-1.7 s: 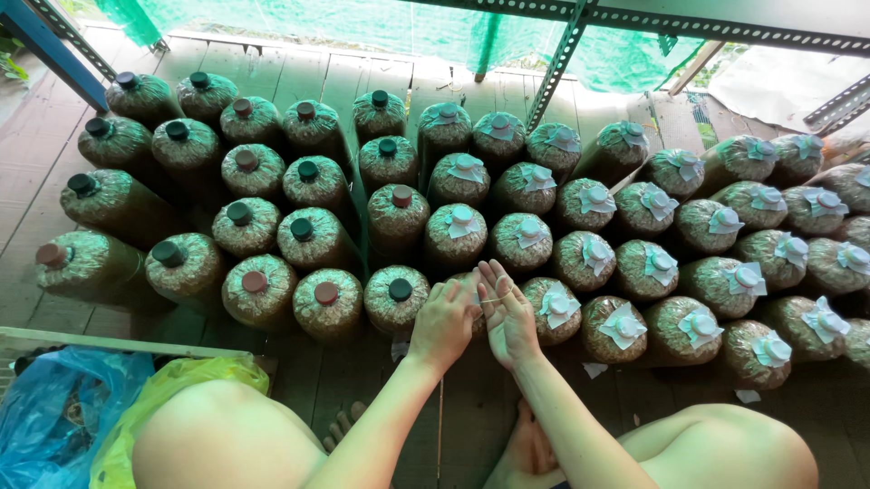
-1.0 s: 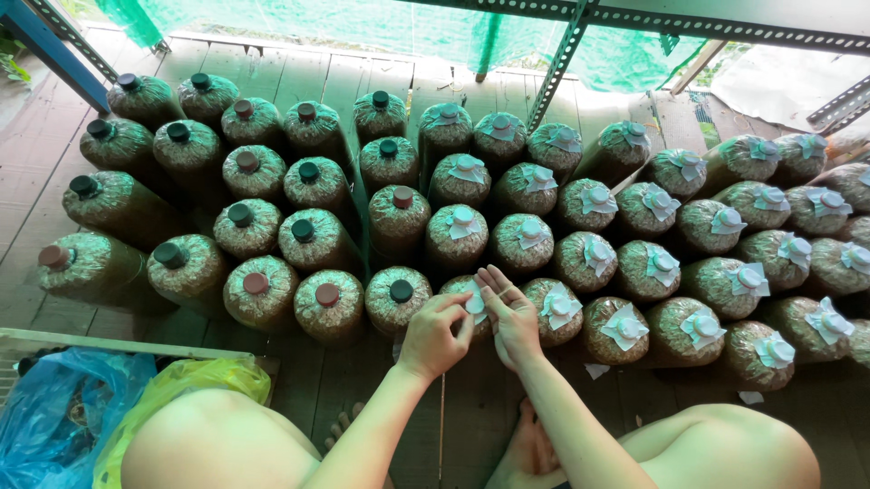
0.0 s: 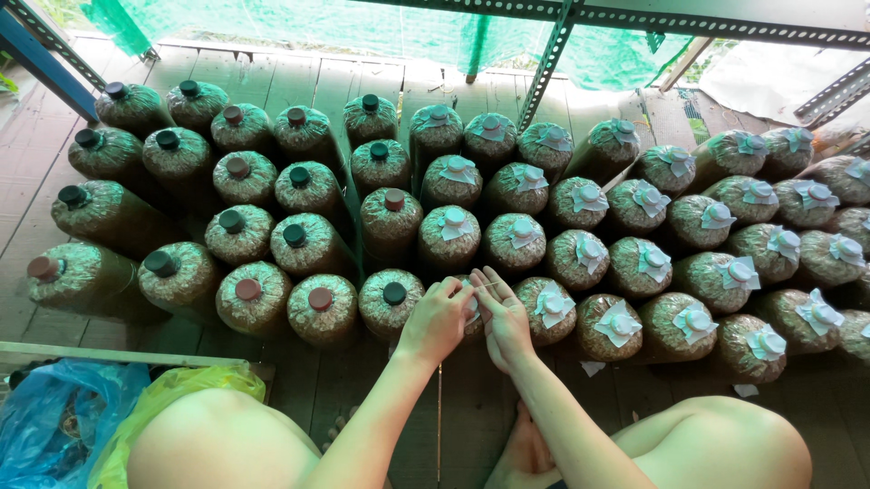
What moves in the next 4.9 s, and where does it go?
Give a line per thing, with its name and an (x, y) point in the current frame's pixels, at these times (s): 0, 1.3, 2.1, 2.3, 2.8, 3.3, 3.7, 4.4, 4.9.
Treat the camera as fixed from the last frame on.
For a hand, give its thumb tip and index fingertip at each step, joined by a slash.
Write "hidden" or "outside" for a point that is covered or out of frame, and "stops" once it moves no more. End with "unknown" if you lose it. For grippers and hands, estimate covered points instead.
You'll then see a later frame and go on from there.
thin rubber band: (489, 293) (490, 335) hidden hidden hidden hidden hidden hidden hidden
left hand: (471, 312)/(471, 293) (467, 314)/(470, 288) (471, 312)/(471, 289) (465, 309)/(470, 289) (456, 297)/(451, 302) (451, 300)/(448, 301) (461, 313)/(467, 292) (463, 316)/(465, 299) (466, 316)/(465, 277)
right hand: (477, 289)/(484, 267) (491, 339)/(481, 314) (465, 306)/(482, 284) (456, 310)/(472, 281) (461, 312)/(468, 291) (464, 315)/(475, 295) (479, 308)/(478, 295) (478, 310)/(475, 291) (473, 313)/(478, 292)

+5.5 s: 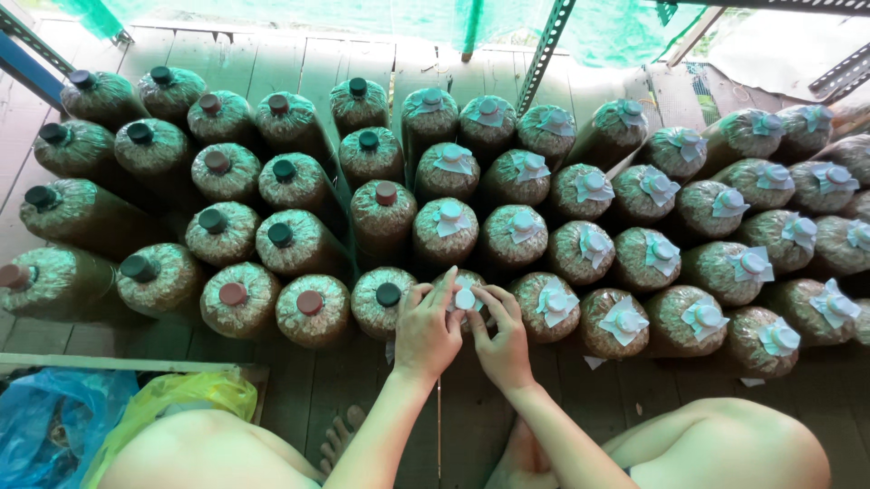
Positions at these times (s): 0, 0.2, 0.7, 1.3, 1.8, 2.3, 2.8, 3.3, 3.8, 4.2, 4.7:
left hand: (461, 312)/(454, 271) (463, 307)/(455, 270) (467, 306)/(459, 272) (468, 308)/(458, 274) (455, 316)/(447, 293) (461, 312)/(451, 283) (462, 307)/(457, 281) (460, 318)/(459, 287) (454, 318)/(453, 288) stops

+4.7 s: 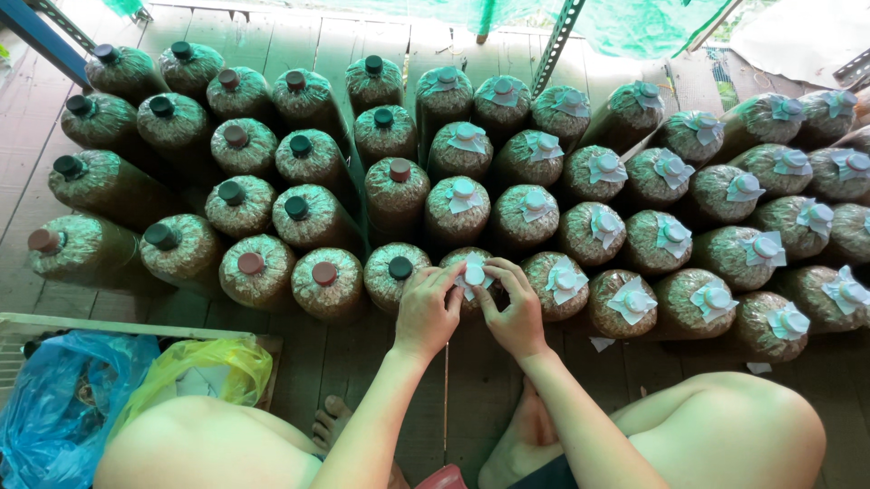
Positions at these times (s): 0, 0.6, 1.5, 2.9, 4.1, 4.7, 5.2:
black plastic cap: (400, 268) (400, 268) (400, 268) (399, 265) outside hidden hidden
left hand: (460, 289)/(463, 263) (460, 289)/(465, 264) (460, 288)/(465, 263) (395, 283)/(392, 253) outside (102, 476)/(89, 466) (113, 422)/(112, 407)
right hand: (473, 285)/(483, 269) (474, 287)/(484, 269) (474, 285)/(484, 270) (395, 278)/(400, 252) (238, 451)/(235, 443) (166, 425)/(157, 423) (165, 438)/(150, 414)

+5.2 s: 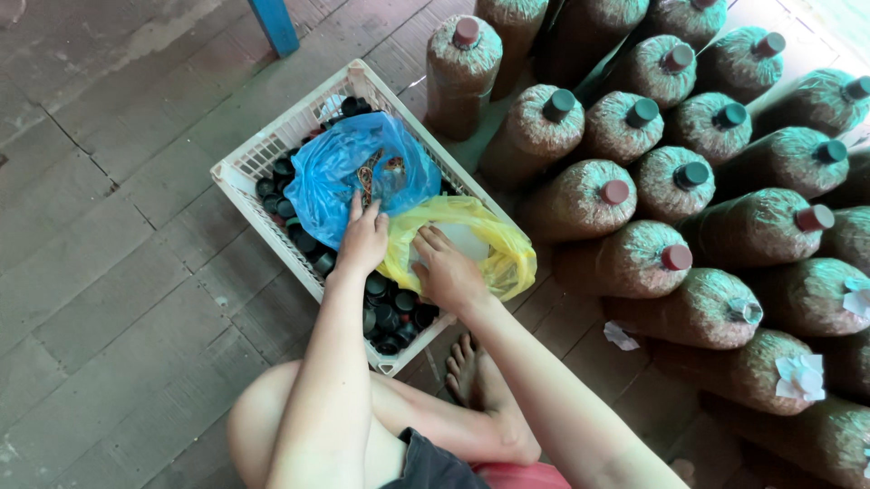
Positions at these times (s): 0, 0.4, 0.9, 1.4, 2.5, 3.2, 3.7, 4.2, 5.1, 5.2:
white paper square: hidden hidden (415, 252) (461, 242) (761, 312) (823, 343) (827, 336) (770, 315) (747, 312) (746, 314)
thin rubber band: hidden hidden (352, 201) (442, 165) hidden (841, 322) (869, 337) hidden hidden hidden
left hand: (384, 218)/(379, 203) (360, 213)/(361, 199) (363, 200)/(364, 195) (451, 163)/(451, 148) (785, 296)/(775, 283) (851, 314)/outside (852, 327)/(865, 321) (751, 315)/(764, 305) (726, 314)/(742, 298) (727, 314)/(740, 299)
right hand: (414, 266)/(414, 237) (415, 262)/(414, 243) (429, 248)/(425, 245) (489, 244)/(489, 250) (766, 331)/(772, 315) (827, 333)/(815, 325) outside (788, 317)/(798, 303) (761, 327)/(779, 301) (758, 326)/(774, 299)

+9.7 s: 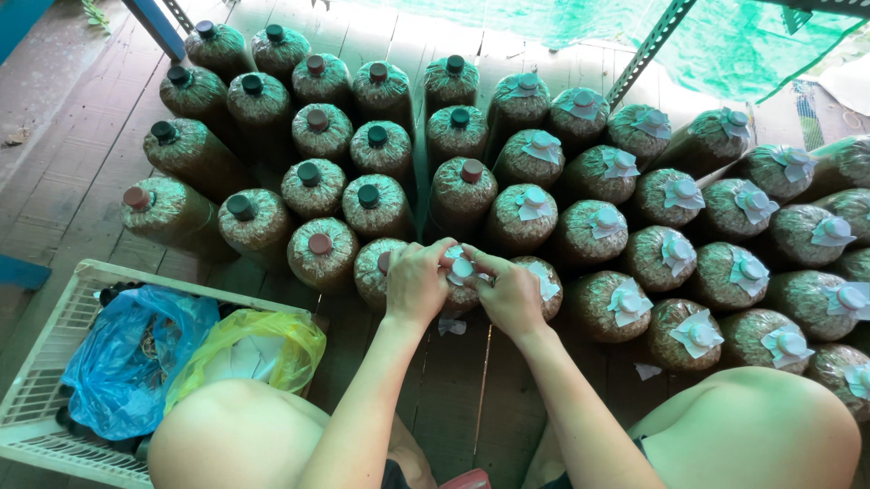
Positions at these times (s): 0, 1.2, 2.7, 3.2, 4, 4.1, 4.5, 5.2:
left hand: (447, 268)/(454, 243) (458, 275)/(466, 241) (462, 276)/(465, 248) (448, 262)/(447, 268) (442, 269)/(443, 276) (444, 270)/(449, 253) (464, 275)/(470, 252) (469, 277)/(472, 259)
right hand: (466, 279)/(462, 251) (471, 278)/(466, 250) (465, 279)/(465, 253) (468, 277)/(465, 256) (463, 279)/(464, 255) (464, 278)/(465, 254) (466, 280)/(467, 254) (488, 356)/(492, 356)

